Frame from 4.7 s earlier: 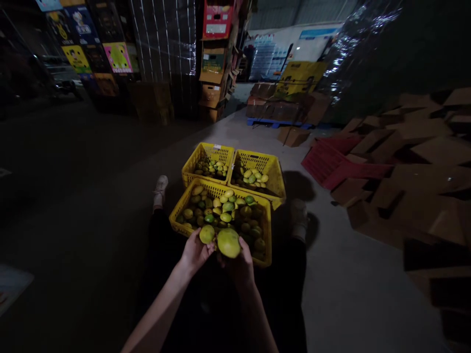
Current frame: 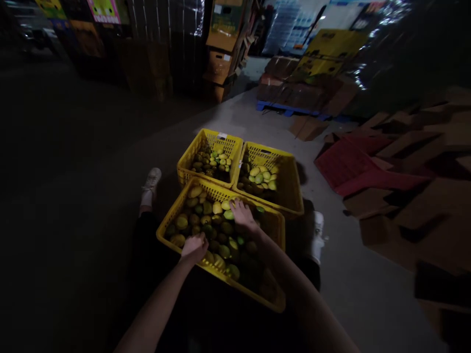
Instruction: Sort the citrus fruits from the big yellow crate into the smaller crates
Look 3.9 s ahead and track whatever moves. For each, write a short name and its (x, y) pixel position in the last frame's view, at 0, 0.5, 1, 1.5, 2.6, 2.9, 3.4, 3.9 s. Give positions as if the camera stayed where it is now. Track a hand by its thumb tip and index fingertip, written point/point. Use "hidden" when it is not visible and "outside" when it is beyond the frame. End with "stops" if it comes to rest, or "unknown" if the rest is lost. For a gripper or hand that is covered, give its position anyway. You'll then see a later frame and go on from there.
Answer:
large yellow citrus: hidden hidden hidden hidden (205, 289) (204, 273) (187, 285) (191, 283)
small yellow citrus: hidden (234, 226) (232, 248) (227, 263) (232, 287) (238, 296) (225, 294) (221, 280)
left hand: (207, 240)/(207, 243) (206, 241)/(206, 242) (202, 234)/(199, 234) (212, 222)/(208, 219) (201, 295)/(206, 280) (190, 262)/(206, 267) (181, 251)/(194, 263) (185, 260)/(202, 253)
right hand: (232, 211)/(228, 207) (230, 226)/(233, 222) (228, 257)/(228, 254) (225, 259)/(225, 257) (242, 283)/(232, 275) (247, 288)/(243, 282) (236, 286)/(231, 280) (231, 277)/(222, 258)

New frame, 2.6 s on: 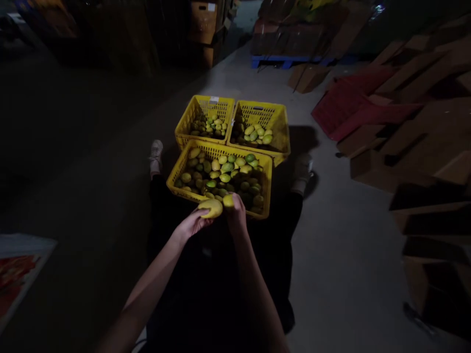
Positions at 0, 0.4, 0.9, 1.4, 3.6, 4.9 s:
large yellow citrus: (210, 208) (207, 195) (195, 200) (199, 201) (225, 197) hidden
small yellow citrus: (228, 201) (231, 201) (220, 194) (218, 191) (197, 189) (198, 190)
left hand: (208, 210)/(211, 204) (196, 189)/(208, 192) (188, 181)/(198, 186) (192, 187)/(204, 182) (195, 188)/(199, 185) (194, 189)/(198, 187)
right hand: (235, 195)/(228, 196) (236, 193)/(234, 194) (225, 185)/(224, 188) (223, 185)/(218, 180) (229, 195)/(232, 189) unknown

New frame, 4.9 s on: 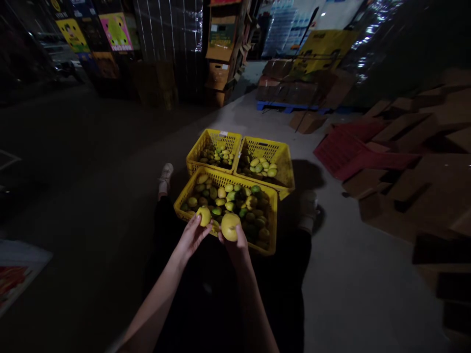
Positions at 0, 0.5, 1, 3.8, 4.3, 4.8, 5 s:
left hand: (200, 214)/(205, 212) (197, 212)/(206, 216) (198, 212)/(208, 219) (210, 225)/(209, 224) (210, 226)/(210, 223) (211, 219)/(208, 224) (211, 215)/(209, 219)

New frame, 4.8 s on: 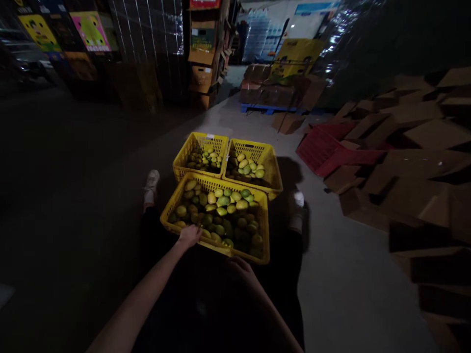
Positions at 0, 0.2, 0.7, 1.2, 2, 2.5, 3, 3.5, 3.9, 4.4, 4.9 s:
large yellow-green citrus: hidden hidden hidden (228, 217) (232, 236) (230, 238) (230, 235) (214, 255) (210, 257) (217, 253) (219, 252)
small green-yellow citrus: hidden hidden hidden hidden hidden hidden (213, 224) (192, 257) (190, 255) (195, 252) (198, 256)
left hand: (201, 229)/(198, 234) (201, 224)/(199, 228) (201, 226)/(200, 227) (201, 225)/(200, 228) (207, 234)/(200, 229) (224, 235)/(221, 229) (214, 224)/(214, 221) (183, 247)/(197, 249) (193, 263)/(191, 239) (199, 267)/(192, 244) (201, 264)/(196, 244)
right hand: (228, 262)/(226, 262) (230, 247)/(227, 248) (215, 214)/(215, 211) (226, 218)/(232, 213) (227, 239)/(234, 230) (226, 239)/(233, 229) (226, 236)/(233, 229) (220, 247)/(214, 243) (203, 264)/(210, 241) (209, 263)/(218, 240) (230, 247)/(219, 245)

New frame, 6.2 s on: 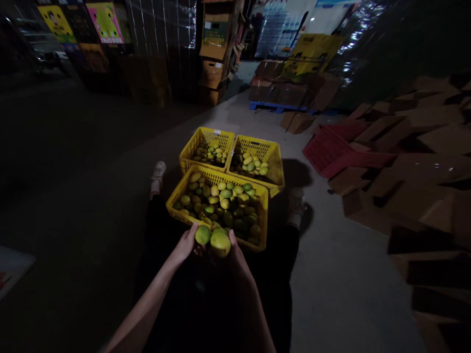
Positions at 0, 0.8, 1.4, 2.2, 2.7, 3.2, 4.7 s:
large yellow-green citrus: (220, 242) (218, 234) (221, 237) (223, 235) (224, 233) (245, 196) (251, 187)
small green-yellow citrus: (203, 235) (204, 228) (201, 231) (193, 252) (199, 217) (210, 188) (220, 174)
left hand: (198, 220)/(205, 244) (201, 217)/(202, 234) (197, 219)/(203, 235) (194, 234)/(200, 252) (205, 208)/(202, 215) (217, 195)/(211, 186) (224, 170)/(228, 173)

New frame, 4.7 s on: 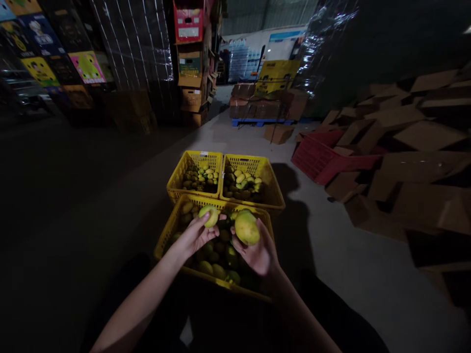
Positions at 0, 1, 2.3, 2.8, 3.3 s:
large yellow-green citrus: (247, 228) (241, 229) (263, 250) (252, 217) (243, 186)
small green-yellow citrus: (208, 216) (209, 213) (195, 177) hidden hidden
left hand: (211, 212)/(218, 213) (202, 205)/(216, 213) (175, 201)/(180, 201) (187, 213)/(191, 215) (190, 218)/(193, 221)
right hand: (256, 217)/(240, 220) (249, 218)/(235, 222) (263, 235)/(259, 237) unknown

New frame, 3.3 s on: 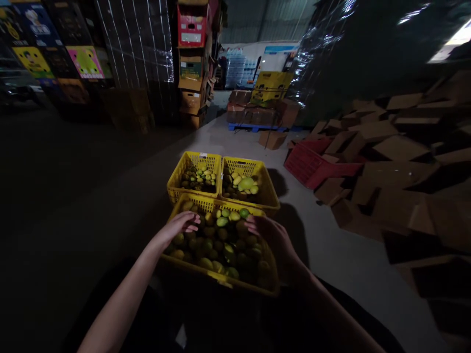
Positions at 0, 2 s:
left hand: (197, 213)/(199, 216) (197, 252)/(201, 247)
right hand: (257, 219)/(254, 218) (239, 232)/(237, 214)

